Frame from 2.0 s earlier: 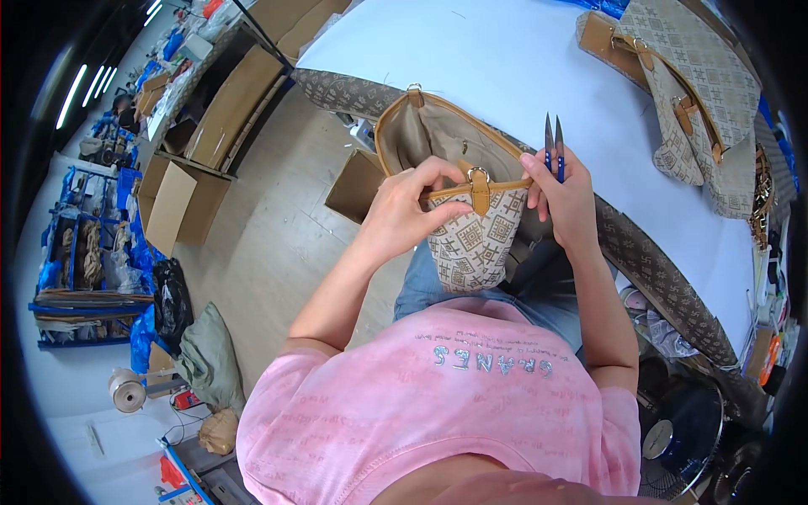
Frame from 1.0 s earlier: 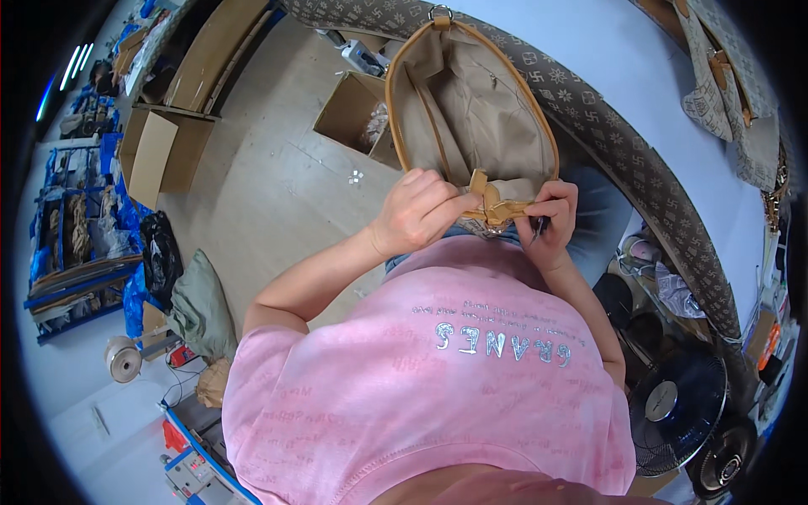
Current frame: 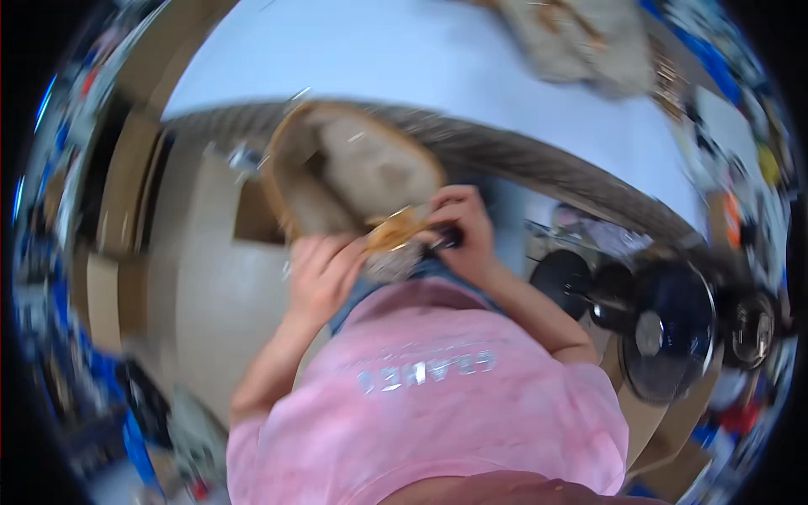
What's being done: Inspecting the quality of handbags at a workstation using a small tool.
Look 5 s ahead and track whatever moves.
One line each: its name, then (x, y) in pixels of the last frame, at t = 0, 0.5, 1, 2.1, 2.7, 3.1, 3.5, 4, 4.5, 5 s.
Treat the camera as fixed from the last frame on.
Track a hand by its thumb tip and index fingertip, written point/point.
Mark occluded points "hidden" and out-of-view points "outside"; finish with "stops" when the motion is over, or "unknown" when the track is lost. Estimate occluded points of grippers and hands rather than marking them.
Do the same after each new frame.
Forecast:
beige patterned handbag with tan trim: (357, 183) (343, 195) (337, 187) (345, 183) (345, 183) (343, 178) (334, 186) (335, 185) (372, 191) (372, 191)
dark blue thread snips: (448, 236) (708, 180) hidden hidden hidden hidden hidden hidden hidden hidden
corded white and silver thread burner pen: hidden (694, 175) (694, 175) (694, 175) (694, 175) (694, 175) (694, 175) (690, 173) hidden (385, 48)
left hand: (363, 257)/(362, 245) (345, 211)/(350, 194) (302, 143)/(309, 135) (321, 134)/(328, 126) (320, 135)/(328, 128) (323, 134)/(330, 127) (295, 144)/(305, 138) (242, 143)/(250, 131) (369, 39)/outside (369, 29)/(393, 18)
right hand: (420, 232)/(437, 221) (701, 173)/(711, 177) (718, 163)/(721, 169) (722, 177)/(723, 178) (705, 171)/(701, 169) (699, 167)/(698, 169) (698, 168)/(698, 169) (687, 185)/(687, 190) (653, 88)/(639, 66) (438, 112)/(438, 159)

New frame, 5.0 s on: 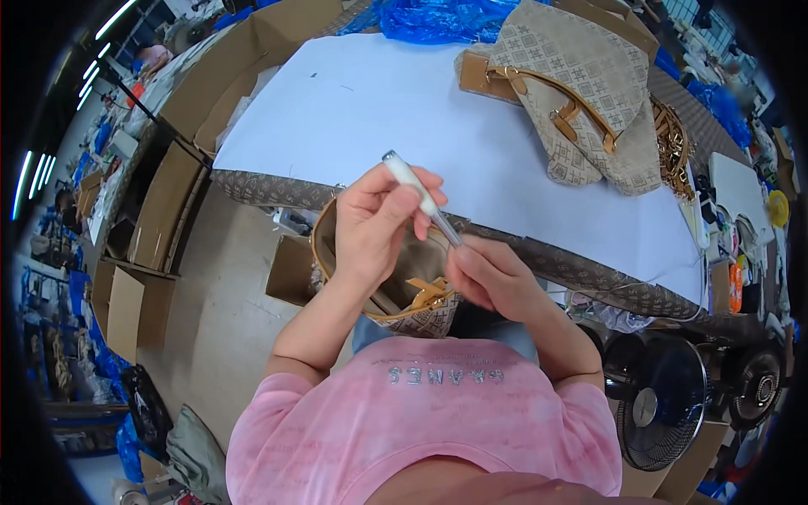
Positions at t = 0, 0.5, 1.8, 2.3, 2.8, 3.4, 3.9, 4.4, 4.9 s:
beige patterned handbag with tan trim: (401, 280) (401, 280) (419, 270) (422, 283) stops
corded white and silver thread burner pen: (425, 202) (430, 182) (428, 163) (431, 190) (425, 196) (419, 197) (419, 199) (415, 199) (412, 201)
left hand: (414, 185)/(433, 167) (434, 183)/(443, 176) (353, 213)/(368, 200) (373, 227)/(383, 213) (371, 237)/(379, 227) (369, 236)/(378, 225) (368, 238)/(376, 229) (365, 238)/(376, 227) (365, 242)/(373, 234)
right hand: (462, 249)/(459, 281) (452, 223)/(452, 255) (447, 153)/(424, 154) (407, 201)/(413, 203) (400, 209)/(408, 210) (397, 213)/(403, 211) (395, 214)/(401, 214) stops

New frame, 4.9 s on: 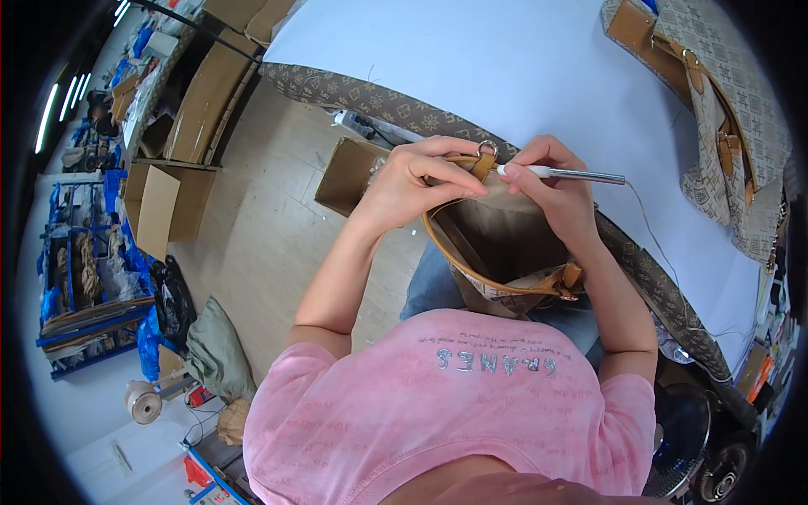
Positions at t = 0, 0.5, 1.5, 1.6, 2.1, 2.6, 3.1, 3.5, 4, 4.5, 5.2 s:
corded white and silver thread burner pen: (559, 174) (558, 174) (566, 167) (573, 169) (560, 181) (556, 193) (552, 194) (551, 195) (550, 195) (558, 191) (638, 238)
left hand: (467, 194)/(483, 188) (465, 194)/(480, 189) (458, 179)/(473, 174) (458, 167)/(473, 160) (468, 169)/(478, 166) (470, 175)/(478, 166) (473, 173)/(481, 163) (473, 174)/(482, 164) (475, 175)/(482, 163) (475, 178)/(480, 166) (457, 175)/(464, 165)
right hand: (510, 169)/(519, 172) (508, 170)/(517, 173) (519, 165)/(527, 169) (524, 163)/(534, 168) (514, 175)/(524, 176) (508, 186)/(517, 185) (504, 187)/(513, 188) (503, 188)/(511, 188) (503, 190)/(512, 188) (512, 183)/(521, 185) (625, 197)/(599, 168)

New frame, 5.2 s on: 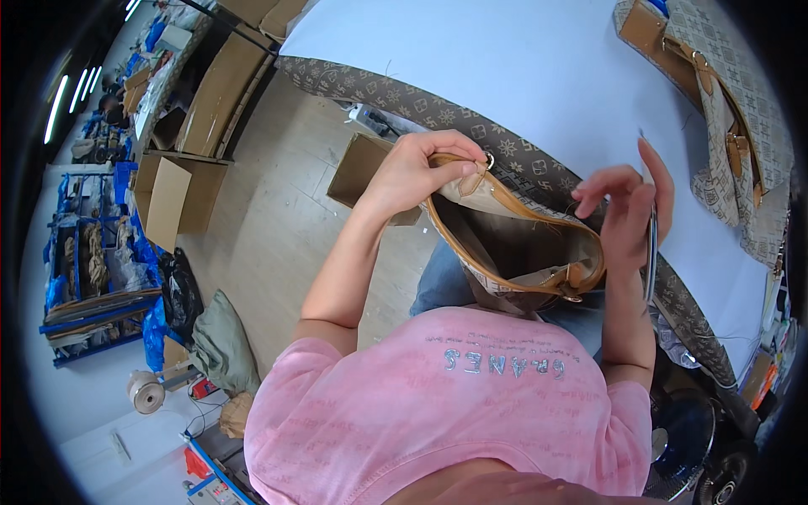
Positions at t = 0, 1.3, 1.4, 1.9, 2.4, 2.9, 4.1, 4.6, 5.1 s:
beige patterned handbag with tan trim: (511, 240) (479, 212) (480, 214) (478, 210) stops
corded white and silver thread burner pen: (651, 234) (556, 286) (558, 285) (556, 288) (560, 289) (590, 272) (574, 274) stops
left hand: (472, 169)/(479, 159) (486, 262)/(496, 245) (488, 269)/(493, 250) (486, 268)/(482, 261) (493, 256)/(496, 247) (494, 264)/(495, 256) (498, 264)/(496, 256) unknown
right hand: (639, 192)/(613, 163) (525, 271)/(532, 274) (525, 269)/(532, 271) (520, 274)/(526, 272) (523, 276)/(530, 264) (559, 267)/(535, 259) (525, 272)/(533, 269) (525, 271)/(533, 269) unknown

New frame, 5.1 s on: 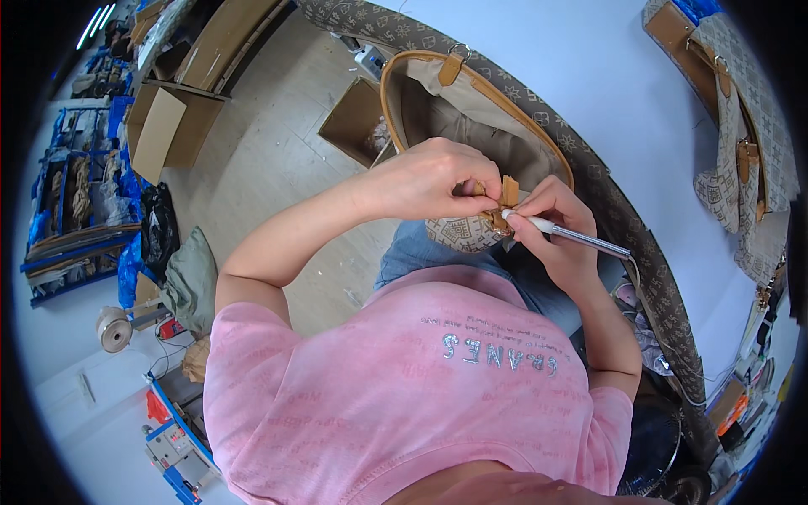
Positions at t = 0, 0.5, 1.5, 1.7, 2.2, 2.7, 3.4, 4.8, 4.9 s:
beige patterned handbag with tan trim: (476, 145) (477, 144) (472, 148) (480, 153) (522, 203) (496, 184) (496, 217) (491, 246) (493, 245)
corded white and silver thread burner pen: (565, 232) (565, 232) (597, 204) (614, 190) (703, 163) (705, 150) (652, 205) (608, 235) (602, 236)

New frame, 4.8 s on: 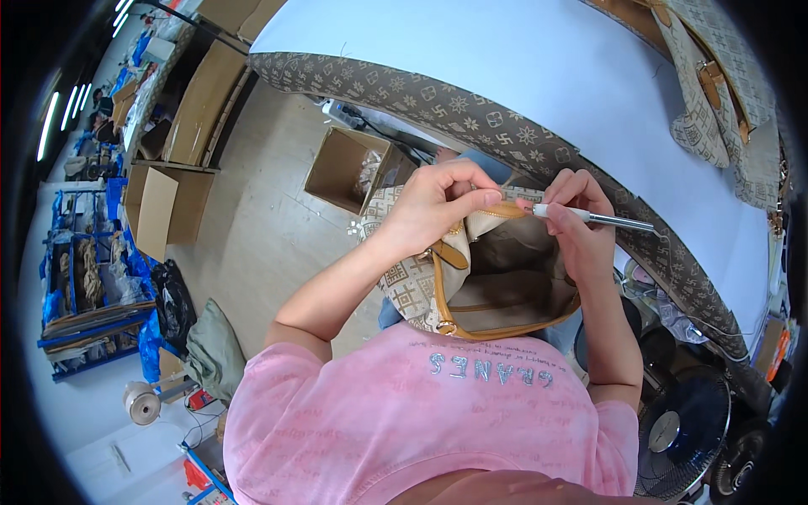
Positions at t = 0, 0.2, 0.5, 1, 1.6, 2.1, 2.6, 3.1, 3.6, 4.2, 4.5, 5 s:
corded white and silver thread burner pen: (591, 217) (585, 220) (572, 228) (566, 235) (563, 236) (573, 221) (559, 225) (560, 226) (581, 196) (577, 215) (567, 228) (557, 238)
left hand: (489, 204)/(489, 199) (491, 190)/(488, 193) (488, 180)/(489, 192) (490, 181)/(489, 193) (490, 182)/(489, 194) (485, 179)/(482, 191) (485, 177)/(485, 186) (486, 179)/(487, 186) (471, 171)/(473, 167) (476, 224)/(480, 202) (480, 223)/(481, 216) (476, 233)/(481, 222)
right hand: (547, 209)/(558, 208) (538, 210)/(549, 210) (524, 215)/(534, 212) (520, 220)/(527, 213) (517, 221)/(526, 213) (523, 212)/(534, 209) (513, 216)/(521, 207) (512, 216)/(520, 205) (545, 184)/(556, 191) (532, 207)/(544, 212) (518, 217)/(529, 218) (509, 227)/(517, 222)

